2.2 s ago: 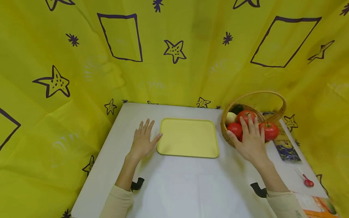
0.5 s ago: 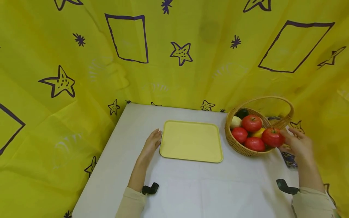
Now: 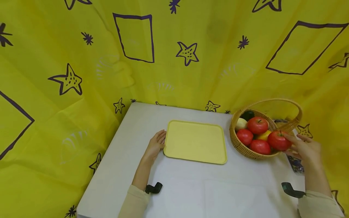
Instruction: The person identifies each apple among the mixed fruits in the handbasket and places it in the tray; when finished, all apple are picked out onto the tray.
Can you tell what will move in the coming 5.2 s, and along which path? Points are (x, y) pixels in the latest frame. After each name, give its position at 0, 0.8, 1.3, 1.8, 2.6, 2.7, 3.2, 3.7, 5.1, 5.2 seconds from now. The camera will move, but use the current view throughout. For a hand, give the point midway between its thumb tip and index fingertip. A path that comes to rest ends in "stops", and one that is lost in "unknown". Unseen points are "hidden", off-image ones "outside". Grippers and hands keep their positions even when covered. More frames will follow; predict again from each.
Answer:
red apple: (279, 140) (283, 140) (276, 136) (268, 131) (250, 128) (247, 127) (235, 124) (224, 123) (194, 118) (193, 118)

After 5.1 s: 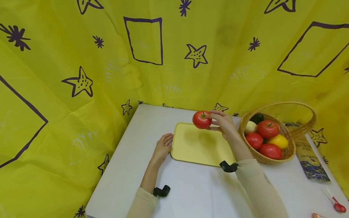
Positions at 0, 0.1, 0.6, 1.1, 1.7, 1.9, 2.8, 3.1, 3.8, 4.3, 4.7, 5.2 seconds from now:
red apple: (202, 120) (201, 120) (194, 121) (189, 123) (185, 126) stops
right hand: (210, 113) (209, 114) (202, 115) (196, 118) (191, 120) (190, 121) (198, 121) (206, 120) (230, 120) (255, 117) (271, 118) (283, 119)

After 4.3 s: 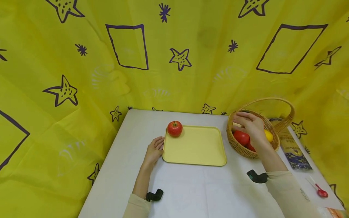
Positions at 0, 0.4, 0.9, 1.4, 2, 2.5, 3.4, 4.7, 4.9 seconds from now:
red apple: (253, 125) (253, 125) (253, 125) (253, 125) (253, 125) (256, 124) (258, 122) (240, 122) (235, 122)
right hand: (239, 115) (253, 114) (264, 114) unknown

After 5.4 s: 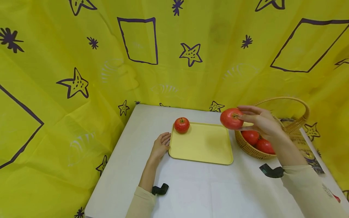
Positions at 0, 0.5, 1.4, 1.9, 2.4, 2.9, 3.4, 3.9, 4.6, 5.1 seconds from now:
red apple: (232, 119) (222, 117) (208, 118) (203, 120) (201, 122) (198, 125) stops
right hand: (241, 112) (230, 111) (214, 113) (210, 114) (206, 117) (204, 119) (205, 120) (207, 121) (216, 117) (231, 118)

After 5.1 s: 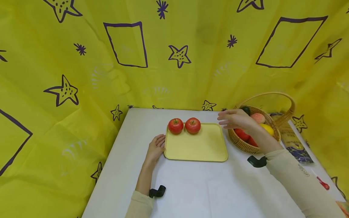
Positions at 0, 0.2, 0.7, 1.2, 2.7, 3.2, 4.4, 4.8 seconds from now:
red apple: (254, 142) (254, 142) (254, 142) (254, 142) (259, 141) (260, 141) (260, 125) (258, 123)
right hand: (222, 116) (229, 117) (247, 119) (264, 124) (256, 136) (254, 136) (261, 119) (260, 117)

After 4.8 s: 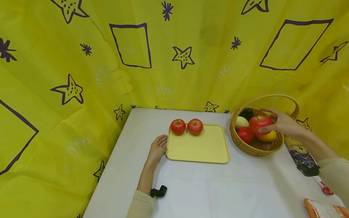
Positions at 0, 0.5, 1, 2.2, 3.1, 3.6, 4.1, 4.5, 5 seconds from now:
red apple: (261, 125) (257, 124) (245, 129) (212, 131) (193, 134) (184, 139) (180, 143) (178, 145) (177, 144)
right hand: (263, 119) (261, 118) (249, 124) (215, 127) (195, 131) (186, 136) (182, 140) stops

